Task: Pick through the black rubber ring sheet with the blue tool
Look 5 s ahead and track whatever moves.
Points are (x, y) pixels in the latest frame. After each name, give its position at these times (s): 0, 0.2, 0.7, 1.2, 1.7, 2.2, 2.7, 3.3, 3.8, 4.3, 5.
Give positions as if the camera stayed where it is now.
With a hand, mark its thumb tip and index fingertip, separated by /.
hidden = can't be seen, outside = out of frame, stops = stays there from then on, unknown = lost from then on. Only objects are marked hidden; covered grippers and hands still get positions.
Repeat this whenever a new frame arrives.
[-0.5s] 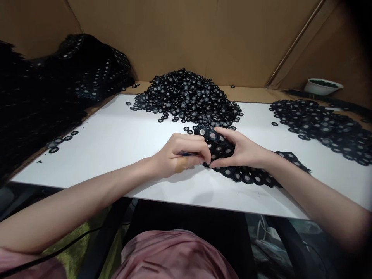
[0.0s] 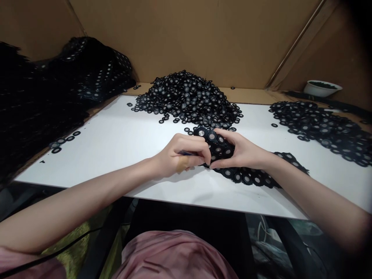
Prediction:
blue picking tool: (191, 153) (191, 153) (191, 155) (190, 154) (189, 151) (179, 136) (182, 137) stops
left hand: (207, 162)/(209, 168) (207, 162)/(209, 168) (208, 164)/(211, 169) (209, 163)/(211, 166) (207, 163)/(209, 164) (196, 146)/(199, 143) (197, 145)/(200, 143) (200, 142)/(203, 141) (200, 145)/(203, 145) stops
right hand: (211, 168)/(207, 142) (211, 168)/(207, 142) (211, 168)/(209, 144) (211, 167)/(211, 145) (212, 170)/(209, 147) (217, 177)/(201, 143) (211, 152)/(210, 154) (207, 153)/(206, 150) (207, 152)/(209, 153) stops

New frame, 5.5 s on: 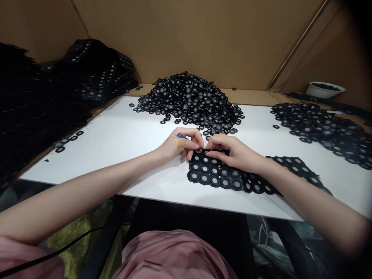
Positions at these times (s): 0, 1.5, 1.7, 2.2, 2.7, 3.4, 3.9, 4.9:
left hand: (201, 148)/(203, 147) (196, 144)/(200, 142) (196, 145)/(199, 144) (199, 149)/(203, 148) (199, 151)/(203, 152) (201, 156)/(204, 157) (200, 156)/(204, 157) (202, 151)/(205, 151)
right hand: (208, 154)/(211, 154) (205, 161)/(209, 156) (205, 161)/(211, 157) (205, 161)/(208, 156) (205, 161)/(207, 156) (206, 164)/(203, 158) (206, 163)/(204, 158) (205, 168)/(212, 155)

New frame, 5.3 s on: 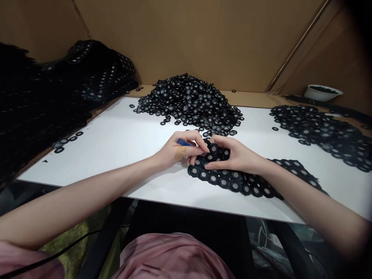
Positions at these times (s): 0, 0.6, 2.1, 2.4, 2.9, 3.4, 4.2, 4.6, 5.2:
left hand: (205, 151)/(207, 152) (200, 152)/(204, 151) (200, 159)/(204, 161) (199, 159)/(203, 161) (200, 162)/(204, 164) (200, 163)/(204, 166) (201, 161)/(204, 161) stops

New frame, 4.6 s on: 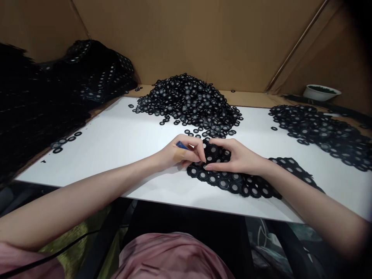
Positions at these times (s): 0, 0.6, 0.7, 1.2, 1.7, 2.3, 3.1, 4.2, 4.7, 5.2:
left hand: (201, 161)/(204, 161) (201, 161)/(204, 161) (201, 161)/(204, 161) (201, 160)/(204, 161) (201, 161)/(204, 161) (200, 160)/(205, 161) (206, 154)/(211, 158) (211, 156)/(216, 161) (211, 156)/(216, 159) (211, 156)/(213, 157)
right hand: (207, 168)/(210, 157) (207, 169)/(209, 159) (207, 168)/(210, 159) (207, 168)/(210, 159) (207, 168)/(209, 159) (207, 170)/(209, 156) (208, 170)/(210, 146) (210, 169)/(209, 152) (210, 167)/(206, 148) (210, 169)/(203, 149)

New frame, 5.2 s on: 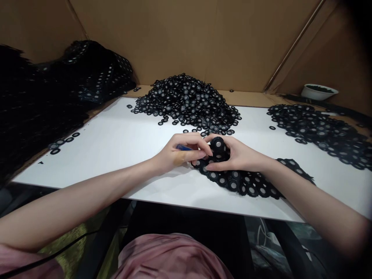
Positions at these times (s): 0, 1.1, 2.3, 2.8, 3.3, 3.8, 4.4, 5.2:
blue picking tool: (185, 149) (183, 148) (183, 149) (182, 149) (183, 157) (181, 151) (183, 152) (183, 155)
left hand: (208, 156)/(211, 157) (200, 155)/(204, 156) (204, 153)/(207, 154) (203, 156)/(206, 159) (207, 162)/(210, 169) (200, 163)/(205, 166) (200, 164)/(203, 168) (202, 170)/(206, 174)
right hand: (208, 169)/(201, 149) (209, 171)/(202, 155) (211, 177)/(205, 160) (211, 176)/(209, 156) (212, 177)/(208, 156) (211, 180)/(207, 159) (212, 181)/(206, 159) (212, 183)/(204, 158)

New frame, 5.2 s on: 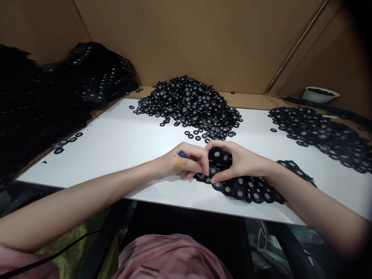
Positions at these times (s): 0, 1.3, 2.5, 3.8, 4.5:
blue picking tool: (185, 157) (179, 140) (183, 146) (167, 134) (179, 153)
left hand: (204, 172)/(208, 176) (191, 141)/(194, 140) (197, 153)/(202, 156) (192, 140)/(186, 137) (199, 160)/(193, 160)
right hand: (214, 184)/(206, 160) (207, 157)/(229, 161) (206, 163)/(212, 163) (198, 171)/(203, 161) (200, 171)/(202, 163)

